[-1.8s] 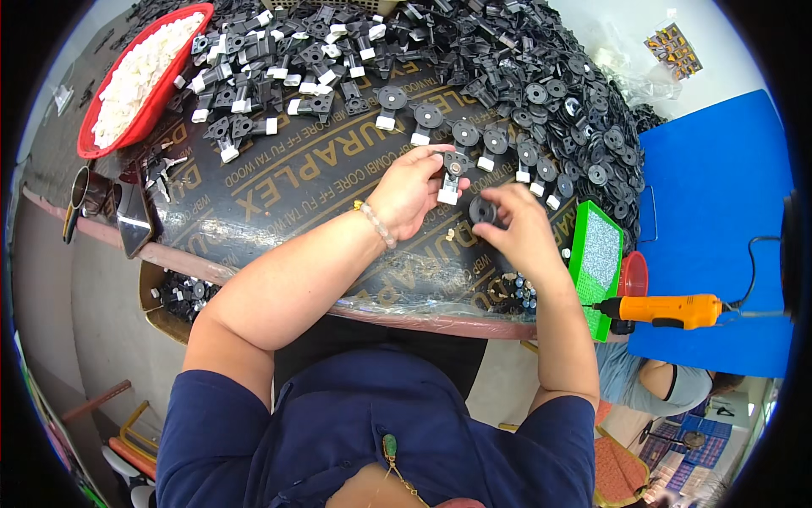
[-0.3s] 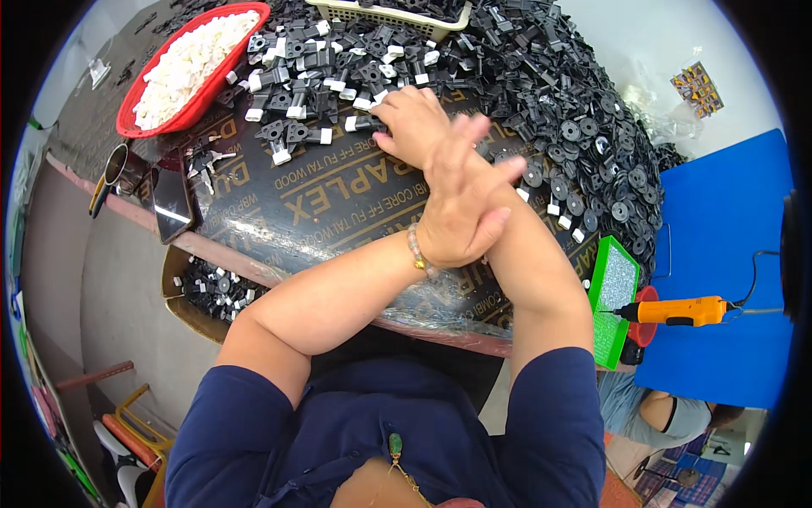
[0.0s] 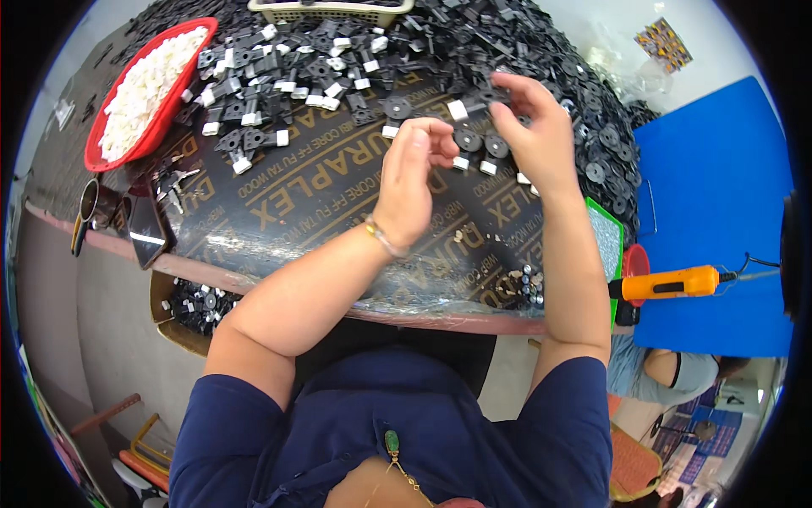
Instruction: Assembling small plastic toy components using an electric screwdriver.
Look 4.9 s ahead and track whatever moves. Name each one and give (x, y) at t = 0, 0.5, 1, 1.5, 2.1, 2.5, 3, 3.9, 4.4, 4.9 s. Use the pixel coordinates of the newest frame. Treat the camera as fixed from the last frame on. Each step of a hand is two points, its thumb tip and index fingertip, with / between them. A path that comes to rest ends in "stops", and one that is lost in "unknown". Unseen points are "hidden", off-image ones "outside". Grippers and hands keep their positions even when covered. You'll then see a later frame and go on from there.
black bracket with white tip: (477, 102) (496, 216) (484, 217) (476, 228) (469, 209) (469, 206) (469, 200) (469, 218) (471, 217) (441, 185)
black plastic disc: hidden hidden hidden hidden hidden (525, 121) (509, 209) (481, 200) (480, 200) (449, 167)
left hand: (424, 131)/(452, 132) (492, 227)/(494, 205) (486, 231)/(490, 199) (486, 236)/(490, 209) (479, 207)/(479, 195) (479, 203)/(478, 191) (477, 195)/(475, 183) (463, 176)/(476, 187) (466, 177)/(479, 187) (487, 276)/(490, 288)
right hand: (493, 112)/(491, 86) (531, 255)/(534, 237) (530, 267)/(534, 264) (502, 217)/(505, 212) (545, 127)/(546, 122) (521, 127)/(533, 114) (522, 213)/(518, 208) (486, 223)/(490, 184) (491, 214)/(487, 179) (454, 185)/(448, 152)

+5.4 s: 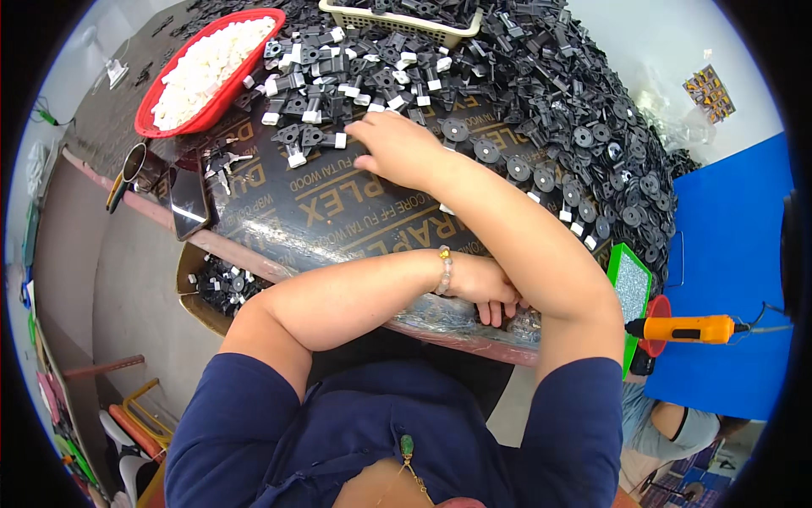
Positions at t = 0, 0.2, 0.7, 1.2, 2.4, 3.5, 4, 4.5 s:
black bracket with white tip: (324, 138) (327, 145) (534, 218) (524, 248) (521, 262) (512, 252) (514, 252) hidden
left hand: (517, 298)/(519, 308) (521, 280)/(523, 291) (518, 198)/(525, 184) (524, 222)/(527, 227) (524, 257)/(531, 242) (523, 246)/(525, 239) (525, 247)/(526, 239) unknown
right hand: (361, 163)/(355, 132) (345, 161)/(346, 139) (534, 243)/(550, 223) (549, 318)/(554, 314) (549, 245)/(544, 239) (570, 180)/(587, 179) (582, 162)/(587, 160) (558, 174)/(581, 188)

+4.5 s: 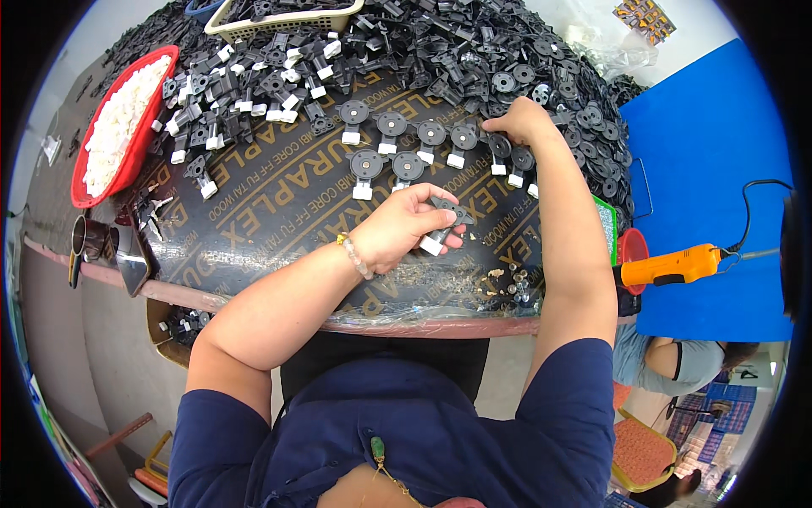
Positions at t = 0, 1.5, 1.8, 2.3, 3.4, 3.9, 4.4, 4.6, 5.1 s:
black bracket with white tip: hidden (442, 215) (443, 229) (462, 212) (444, 192) stops
black plastic disc: hidden (488, 246) (467, 223) (470, 194) (451, 176) stops
black bracket with white tip: hidden hidden hidden hidden hidden (453, 192) (451, 206) (449, 213) (453, 235)
right hand: (487, 128)/(515, 137) (479, 256)/(501, 226) (464, 243)/(473, 199) (471, 213)/(468, 177) (296, 95)/(309, 86) (482, 230)/(491, 211) (515, 268)/(518, 264) (517, 271)/(520, 268) (485, 229)/(482, 224)

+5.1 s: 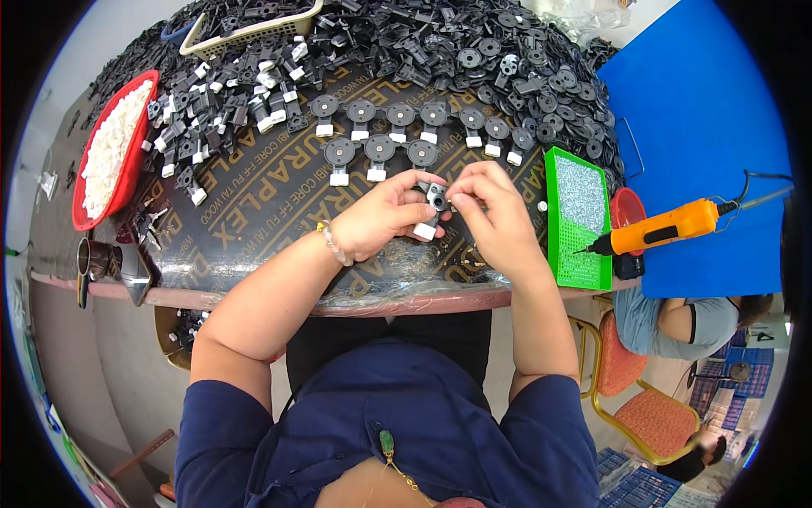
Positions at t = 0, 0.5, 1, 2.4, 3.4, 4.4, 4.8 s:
black bracket with white tip: (431, 210) (423, 207) (415, 203) (425, 210) (453, 173) stops
black plastic disc: hidden hidden hidden (434, 190) (459, 156) hidden hidden
left hand: (434, 206)/(443, 184) (426, 190)/(437, 185) (422, 185)/(430, 184) (413, 180)/(430, 176) (415, 187)/(425, 172) (407, 161)/(421, 155) (420, 195)/(422, 180)
right hand: (461, 198)/(457, 194) (512, 92)/(513, 83) (488, 98)/(494, 88) (435, 208)/(432, 168) (461, 170)/(456, 141) (427, 191)/(423, 158) (432, 164)/(433, 136)

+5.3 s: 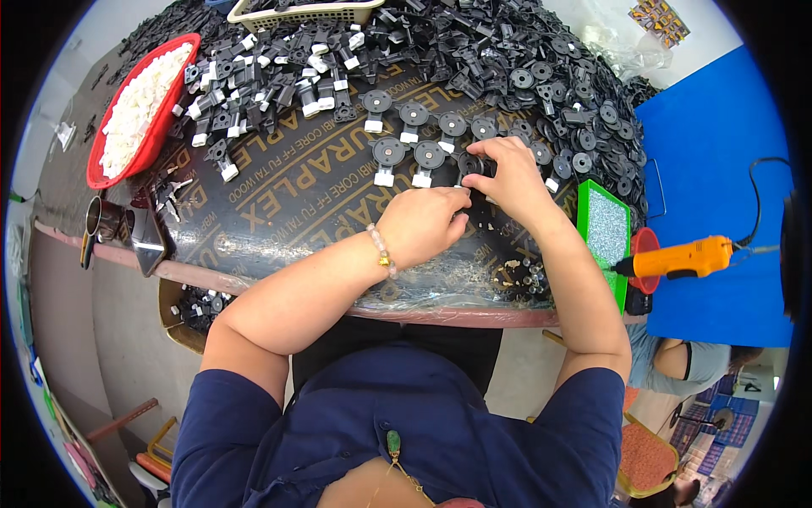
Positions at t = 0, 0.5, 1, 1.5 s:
left hand: (464, 219)/(463, 208) (465, 219)/(466, 207) (471, 213)/(473, 198) (442, 168)/(431, 143)
right hand: (471, 182)/(473, 152) (475, 184)/(472, 152) (334, 116)/(332, 98) (359, 83)/(350, 75)

